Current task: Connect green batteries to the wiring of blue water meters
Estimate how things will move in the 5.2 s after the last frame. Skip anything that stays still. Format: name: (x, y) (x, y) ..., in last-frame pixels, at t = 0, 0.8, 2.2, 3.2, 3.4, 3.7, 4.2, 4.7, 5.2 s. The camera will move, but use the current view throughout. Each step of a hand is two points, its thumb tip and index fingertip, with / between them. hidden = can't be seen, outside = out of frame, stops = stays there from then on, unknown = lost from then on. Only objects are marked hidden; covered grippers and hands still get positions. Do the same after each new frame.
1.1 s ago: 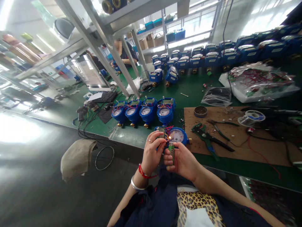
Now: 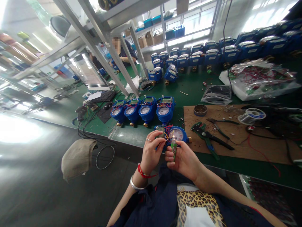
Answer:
green lighter: (174, 150) (171, 152) (178, 143) (181, 146) (178, 146) (179, 148) (215, 165) (192, 145) (183, 161)
blue water meter: (173, 136) (173, 136) (173, 136) (173, 136) (173, 136) (173, 136) (173, 136) (169, 139) (159, 143)
left hand: (164, 142)/(167, 142) (164, 142)/(167, 142) (168, 137)/(170, 138) (169, 136)/(170, 138) (169, 136)/(170, 137) (164, 135)/(169, 130) (146, 147)/(145, 142) (162, 150)/(167, 150) (149, 143)/(152, 142)
right hand: (173, 143)/(172, 150) (170, 144)/(169, 153) (178, 140)/(174, 141) (176, 141)/(175, 138) (174, 139)/(172, 139) (175, 140)/(172, 141) (204, 155)/(203, 147) (188, 144)/(183, 134) (178, 157)/(171, 148)

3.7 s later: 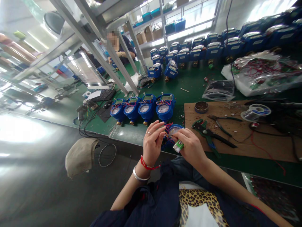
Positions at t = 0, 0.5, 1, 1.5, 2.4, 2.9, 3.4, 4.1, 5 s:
green lighter: (178, 146) (216, 165) (192, 143) (183, 159) (170, 148) (170, 148) (170, 148) (175, 147) (187, 132)
blue water meter: (170, 134) (170, 134) (169, 137) (160, 141) (114, 147) (101, 125) (102, 121) stops
blue water meter: (165, 107) (165, 107) (165, 107) (165, 107) (165, 107) (165, 107) (165, 107) (165, 107) (171, 119)
left hand: (163, 133)/(168, 128) (145, 146)/(144, 141) (162, 149)/(166, 149) (149, 142)/(152, 141) (102, 146)/(107, 143) (88, 119)/(92, 118) (91, 117)/(95, 117) (152, 125)/(150, 122) (171, 128)/(162, 123)
right hand: (174, 139)/(172, 140) (205, 154)/(203, 145) (188, 143)/(183, 132) (178, 155)/(171, 147) (163, 149)/(160, 146) unknown

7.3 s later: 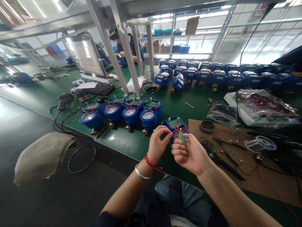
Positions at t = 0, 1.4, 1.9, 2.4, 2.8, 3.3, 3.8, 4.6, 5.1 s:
green lighter: (182, 141) (180, 141) (179, 141) (179, 141) (179, 141) (182, 140) (182, 140) (191, 132) (191, 133)
left hand: (172, 133)/(172, 135) (172, 134)/(173, 135) (172, 133)/(173, 135) (172, 134)/(173, 135) (172, 134)/(173, 135) (171, 134)/(172, 135) (171, 134)/(172, 135) (179, 132)/(178, 132) (177, 130)/(176, 132)
right hand: (180, 136)/(183, 143) (178, 136)/(181, 145) (177, 136)/(180, 145) (176, 137)/(179, 145) (177, 137)/(180, 145) (180, 136)/(182, 143) (182, 136)/(183, 143) (184, 133)/(183, 132) (187, 133)/(183, 130)

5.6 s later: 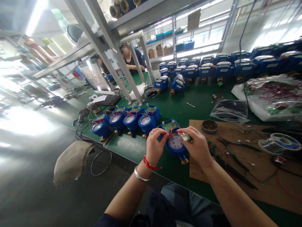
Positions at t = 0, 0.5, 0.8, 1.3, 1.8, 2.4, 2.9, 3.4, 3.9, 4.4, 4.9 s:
green lighter: (187, 137) (178, 140) (191, 135) (200, 130) (200, 133) (198, 133) (194, 133) (192, 131) (191, 129) (192, 128) (183, 149)
blue water meter: (174, 137) (174, 137) (174, 137) (174, 136) (177, 112) stops
blue water meter: (149, 119) (149, 119) (149, 119) (149, 119) (149, 119) (149, 119) (149, 120) (154, 127) (160, 137) (162, 144) (162, 146)
left hand: (168, 134)/(168, 136) (168, 134)/(168, 137) (161, 133)/(162, 130) (172, 143)/(165, 135) (175, 109)/(173, 108) (152, 128)/(146, 120) (144, 121)/(143, 119) unknown
right hand: (183, 137)/(177, 132) (179, 138)/(174, 137) (185, 132)/(182, 130) (194, 127)/(191, 124) (194, 129)/(191, 126) (192, 130)/(189, 127) (188, 131)/(184, 130) (184, 132)/(184, 129) (185, 130)/(185, 129) (192, 128)/(186, 125) (181, 138)/(181, 155)

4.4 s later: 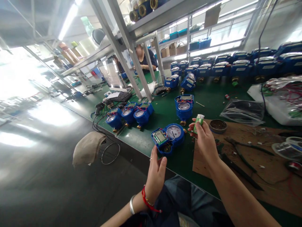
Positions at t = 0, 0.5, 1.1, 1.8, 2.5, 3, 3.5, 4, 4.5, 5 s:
green lighter: (198, 124) (188, 142) (180, 143) (180, 143) (181, 143) (181, 144) (185, 136) (179, 137) (182, 136) (174, 127)
left hand: (164, 157)/(158, 145) (159, 133)/(161, 127) (166, 130)/(170, 131) (166, 129)/(169, 131) (166, 128)/(168, 130) (166, 128)/(168, 130) (166, 129)/(168, 131) (168, 134)/(168, 133) (167, 131)/(167, 132) (166, 129)/(166, 131)
right hand: (198, 123)/(193, 121) (186, 131)/(186, 147) (178, 137)/(180, 148) (178, 137)/(180, 148) (178, 137)/(180, 148) (179, 137)/(182, 149) (181, 131)/(181, 142) (172, 138)/(173, 139) (175, 136)/(175, 136) (167, 132)/(173, 136)

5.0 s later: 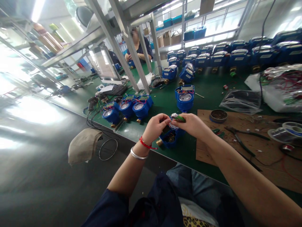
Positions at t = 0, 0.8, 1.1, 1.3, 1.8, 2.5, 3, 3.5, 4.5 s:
green lighter: (178, 118) (180, 118) (177, 120) (178, 121) (180, 122) (179, 128) (179, 124) (180, 126) (178, 123)
right hand: (171, 123)/(177, 127) (174, 122)/(171, 117) (174, 124)/(170, 114) (174, 125)/(171, 115) (174, 123)/(172, 123) (178, 129)/(173, 127) (175, 126)/(172, 125) (179, 127)/(175, 125) (174, 123)/(172, 122)

